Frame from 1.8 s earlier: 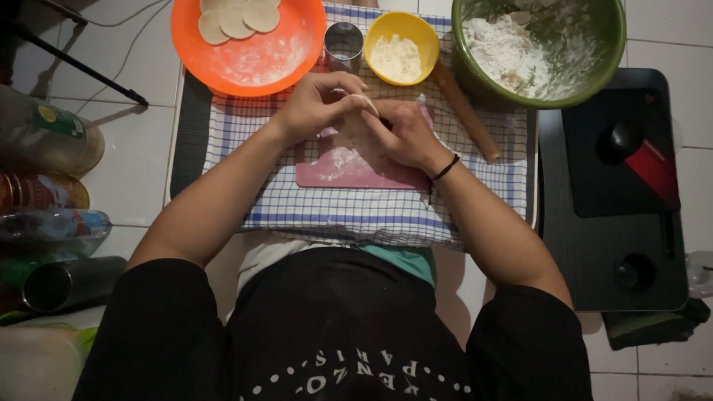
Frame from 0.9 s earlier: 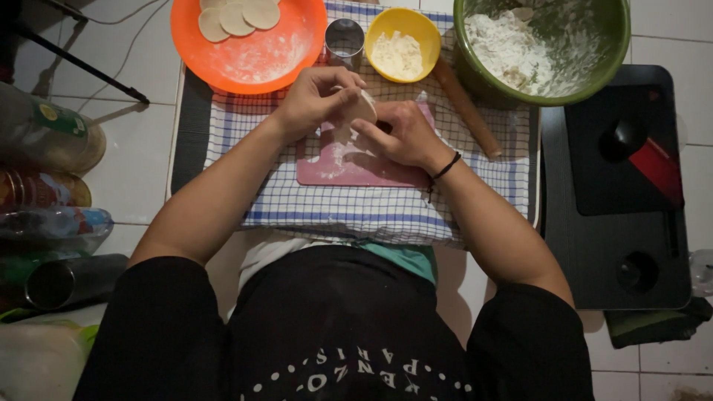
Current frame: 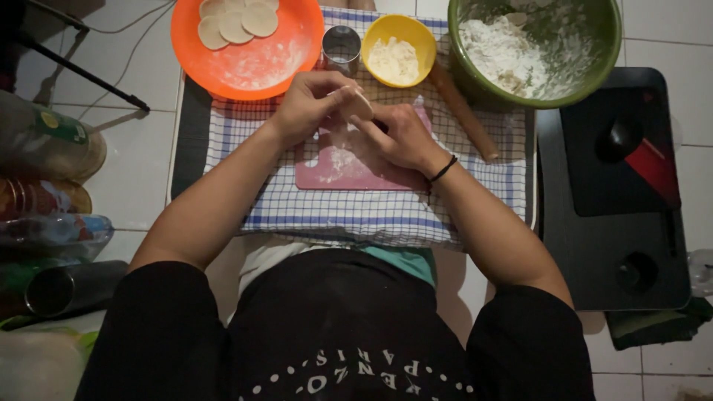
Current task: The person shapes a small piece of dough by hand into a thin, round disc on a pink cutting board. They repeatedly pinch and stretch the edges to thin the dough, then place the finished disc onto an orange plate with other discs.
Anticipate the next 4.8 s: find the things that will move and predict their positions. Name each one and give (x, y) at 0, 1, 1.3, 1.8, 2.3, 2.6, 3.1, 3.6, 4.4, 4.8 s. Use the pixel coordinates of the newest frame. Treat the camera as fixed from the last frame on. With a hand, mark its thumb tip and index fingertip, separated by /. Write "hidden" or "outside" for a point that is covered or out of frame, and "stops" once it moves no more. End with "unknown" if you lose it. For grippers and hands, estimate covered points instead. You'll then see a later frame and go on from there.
left hand: (354, 90)/(358, 94) (364, 118)/(364, 101) (360, 117)/(357, 105) (364, 122)/(360, 111) (368, 118)/(365, 109) (364, 105)/(360, 98) (368, 96)/(368, 97) (365, 114)/(365, 102) (367, 107)/(365, 102) (364, 102)/(360, 102)
right hand: (356, 121)/(358, 129) (359, 125)/(366, 137) (358, 129)/(368, 135) (362, 130)/(377, 138) (356, 130)/(372, 139) (356, 121)/(369, 132) (359, 116)/(375, 133) stops

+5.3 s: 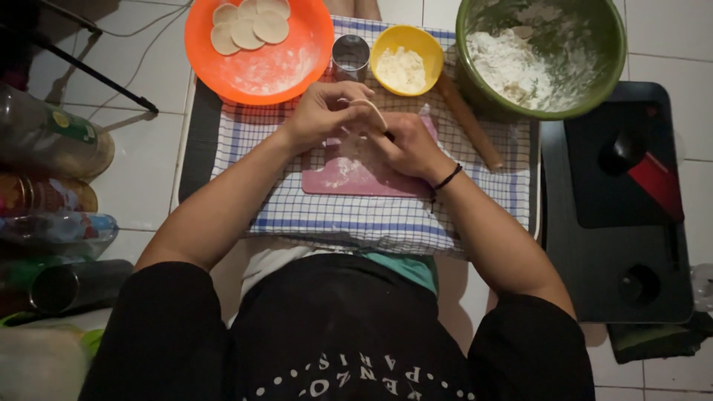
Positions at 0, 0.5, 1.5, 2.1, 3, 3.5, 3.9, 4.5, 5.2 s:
left hand: (370, 107)/(365, 107) (367, 98)/(366, 99) (369, 89)/(373, 91) (369, 102)/(373, 109) (367, 93)/(371, 97) (363, 98)/(366, 100) (369, 112)/(371, 103) (365, 113)/(362, 109) (363, 108)/(366, 102)
right hand: (364, 128)/(378, 143) (359, 124)/(380, 137) (375, 118)/(390, 142) (377, 112)/(388, 140) (363, 123)/(384, 140) (366, 130)/(376, 140) (357, 132)/(364, 134) (363, 128)/(374, 134) (373, 117)/(377, 132)

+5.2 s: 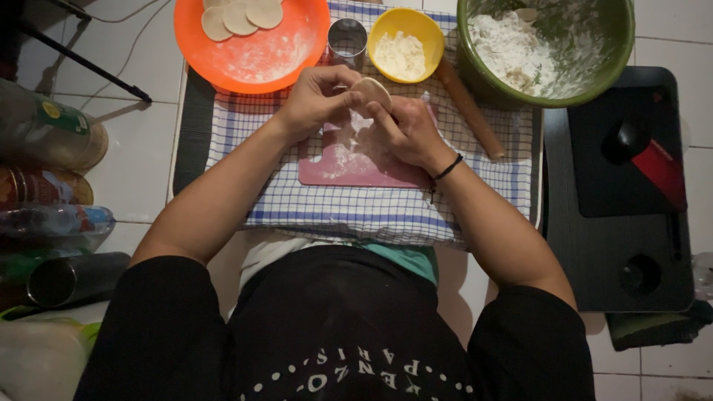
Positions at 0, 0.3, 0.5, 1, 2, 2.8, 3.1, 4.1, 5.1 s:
small round dough disc: (371, 97) (373, 96) (374, 98) (372, 104) (372, 108) (371, 113) (370, 114) (360, 103) (363, 106)
left hand: (362, 98)/(365, 92) (364, 101)/(367, 93) (365, 95)/(372, 93) (370, 97)/(373, 96) (368, 101)/(373, 101) (368, 109)/(369, 104) (372, 113)/(373, 105) (372, 114)/(369, 104) (367, 99)/(367, 96)
right hand: (372, 107)/(376, 123) (368, 109)/(374, 118) (374, 105)/(379, 123) (367, 111)/(372, 127) (364, 113)/(372, 130) (366, 121)/(376, 132) (368, 123)/(383, 136) (366, 122)/(372, 132) (361, 119)/(367, 132)

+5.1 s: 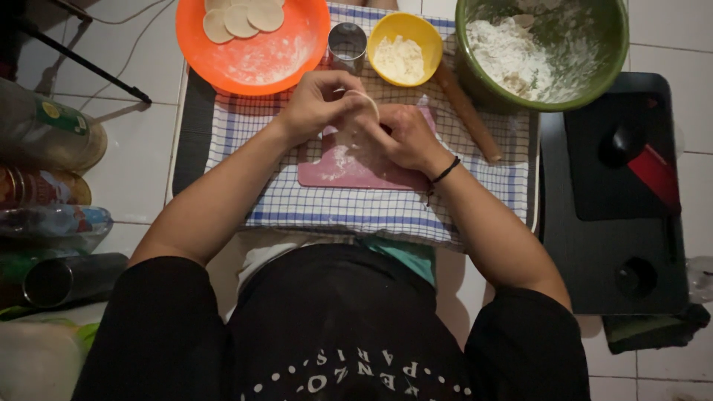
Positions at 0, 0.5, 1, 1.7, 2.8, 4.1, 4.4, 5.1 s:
left hand: (366, 101)/(366, 99) (371, 112)/(368, 97) (365, 105)/(364, 99) (363, 93)/(355, 100) (361, 90)/(370, 97) (366, 105)/(366, 104) (362, 97)/(364, 97) (355, 79)/(357, 86)
right hand: (360, 122)/(366, 134) (356, 128)/(369, 132) (360, 117)/(368, 128) (363, 114)/(379, 134) (375, 97)/(368, 110) (352, 123)/(363, 130) (356, 118)/(373, 134) (370, 99)/(382, 117)

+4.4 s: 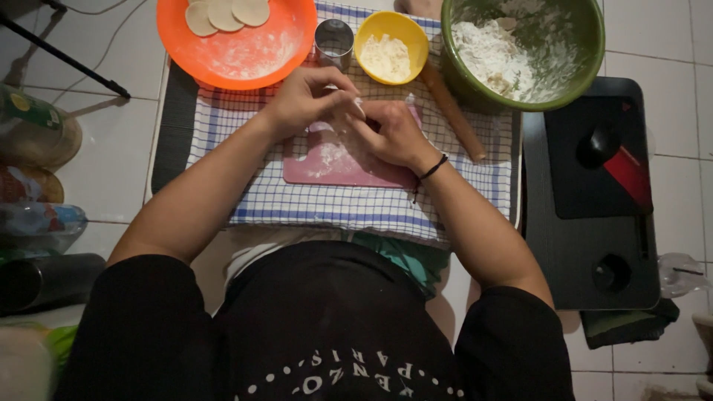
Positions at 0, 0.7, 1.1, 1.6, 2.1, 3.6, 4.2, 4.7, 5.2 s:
small round dough disc: (353, 109) (356, 93) (354, 98) (350, 98) (350, 99) (355, 99) (359, 94) stops
left hand: (353, 97)/(356, 97) (346, 78)/(348, 85) (347, 82)/(353, 86) (347, 77)/(352, 84) (345, 78)/(349, 89) (359, 99)/(364, 104) (353, 95)/(353, 103) (357, 110)/(348, 112) (354, 91)/(352, 103)
right hand: (347, 117)/(364, 133) (361, 99)/(373, 117) (356, 104)/(369, 121) (347, 113)/(354, 120) (346, 119)/(352, 126) (353, 113)/(359, 128) (359, 107)/(372, 131) (361, 105)/(368, 131) (359, 103)/(380, 131)

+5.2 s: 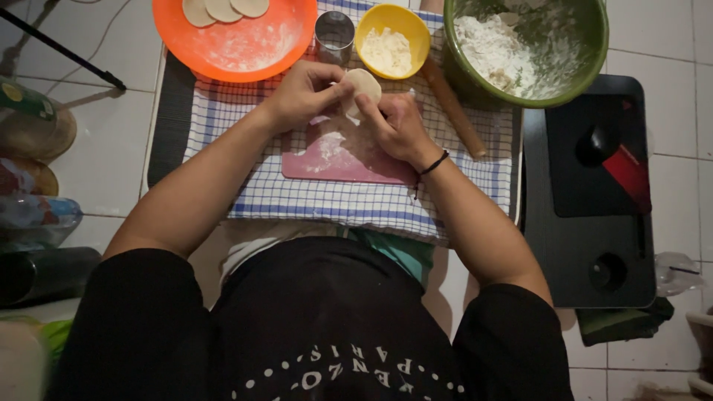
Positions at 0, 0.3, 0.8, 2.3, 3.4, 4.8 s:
right hand: (360, 98)/(380, 127) (362, 100)/(378, 127) (349, 112)/(371, 128) (346, 114)/(373, 130) (365, 96)/(368, 111) (351, 105)/(364, 124)

